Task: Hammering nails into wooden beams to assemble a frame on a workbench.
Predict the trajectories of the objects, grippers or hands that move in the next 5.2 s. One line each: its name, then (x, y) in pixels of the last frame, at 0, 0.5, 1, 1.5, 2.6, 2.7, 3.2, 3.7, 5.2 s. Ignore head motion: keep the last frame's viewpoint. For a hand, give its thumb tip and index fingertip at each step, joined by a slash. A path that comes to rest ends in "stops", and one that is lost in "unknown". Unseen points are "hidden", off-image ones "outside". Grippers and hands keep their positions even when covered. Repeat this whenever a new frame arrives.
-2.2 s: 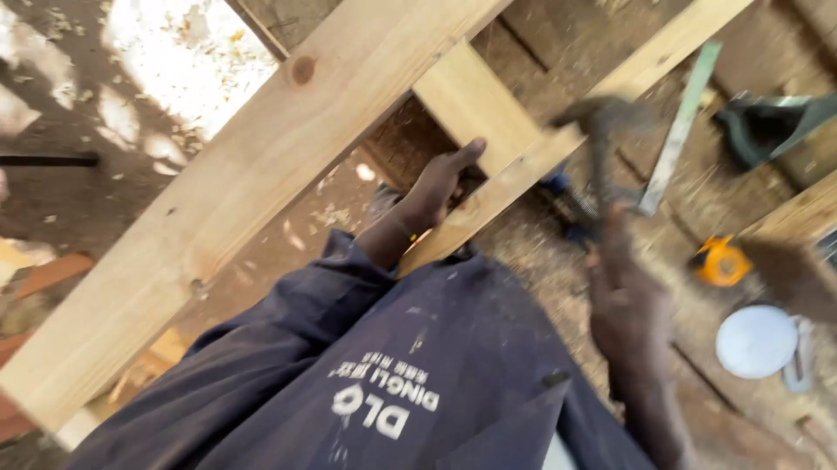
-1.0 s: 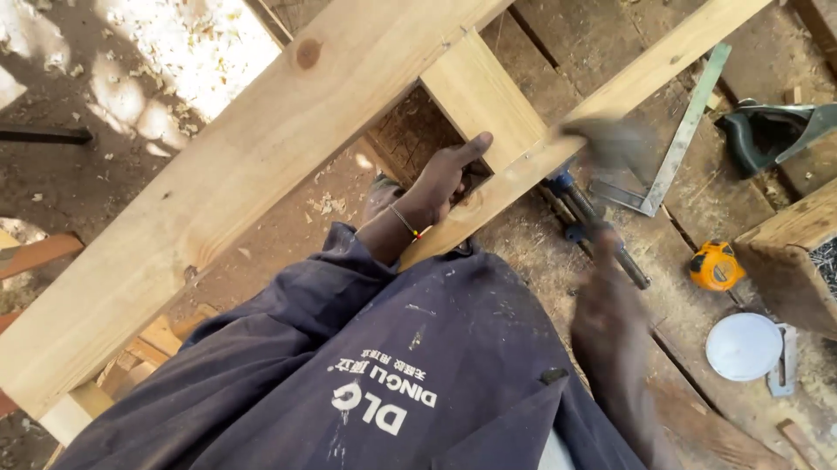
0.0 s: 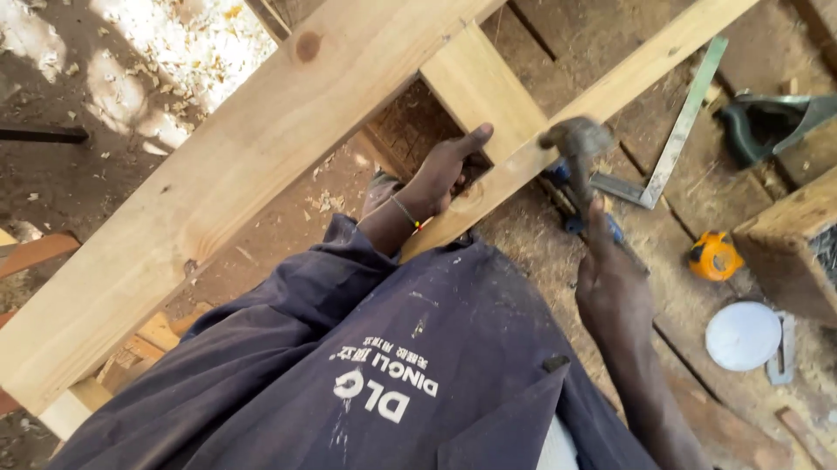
metal claw hammer: (587, 202) (576, 154) (567, 163) (568, 164) (535, 174) stops
left hand: (491, 126)/(481, 151) (567, 185)/(571, 190) (554, 191)/(561, 220) (529, 175)/(547, 204) (695, 195)/(711, 216) (756, 232)/(759, 248) (789, 349)/(782, 312) (760, 303)/(750, 292) (713, 197)/(701, 188)
right hand: (586, 262)/(596, 206) (549, 215)/(575, 180) (547, 226)/(563, 196) (548, 201)/(567, 175) (708, 241)/(676, 222) (716, 256)/(695, 226) (719, 287)/(705, 269) (682, 303)/(684, 299) outside

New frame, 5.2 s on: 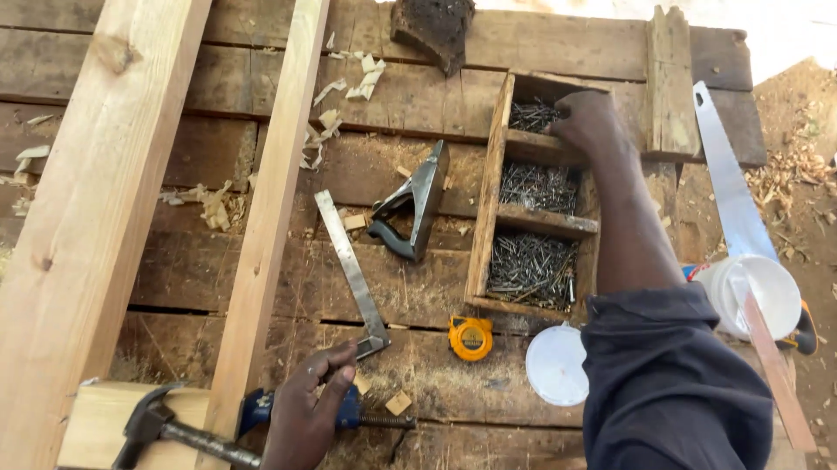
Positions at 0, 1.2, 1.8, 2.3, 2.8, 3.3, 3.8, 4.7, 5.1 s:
metal claw hammer: (209, 444) (209, 444) (260, 455) (237, 447) (164, 409) (161, 383) (193, 398) (104, 459) outside
single steel nail: hidden hidden hidden (36, 412) (58, 391) (78, 372) (88, 375) (48, 424) (48, 424)
left hand: (351, 369)/(355, 350) (323, 368)/(339, 374) (65, 457)/(78, 446) (39, 384)/(38, 396) (76, 377)/(67, 395) (91, 369)/(78, 387) (87, 370)/(88, 384) outside outside
right hand: (551, 129)/(555, 121) (354, 365)/(354, 361) outside outside outside/(165, 408) (150, 448)/(145, 385) (184, 447)/(176, 386) outside outside

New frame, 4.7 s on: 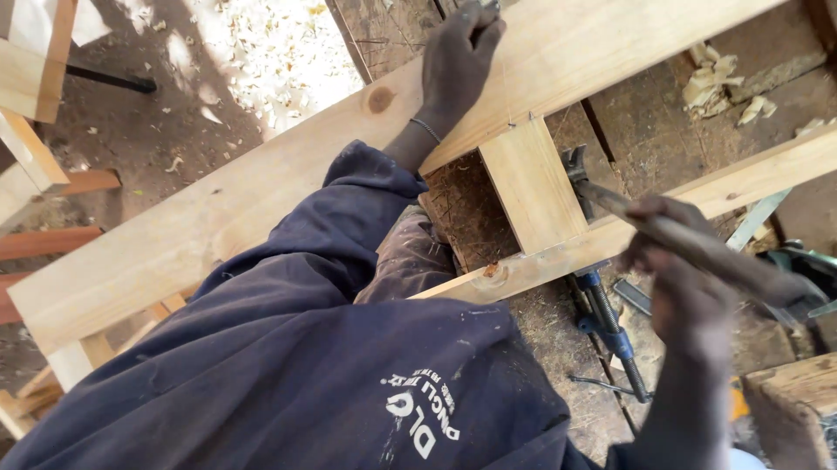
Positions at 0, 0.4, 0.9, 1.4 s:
metal claw hammer: (660, 230) (643, 82) (559, 70) (560, 42)
right hand: (655, 245)/(627, 220) outside/(655, 26) outside outside

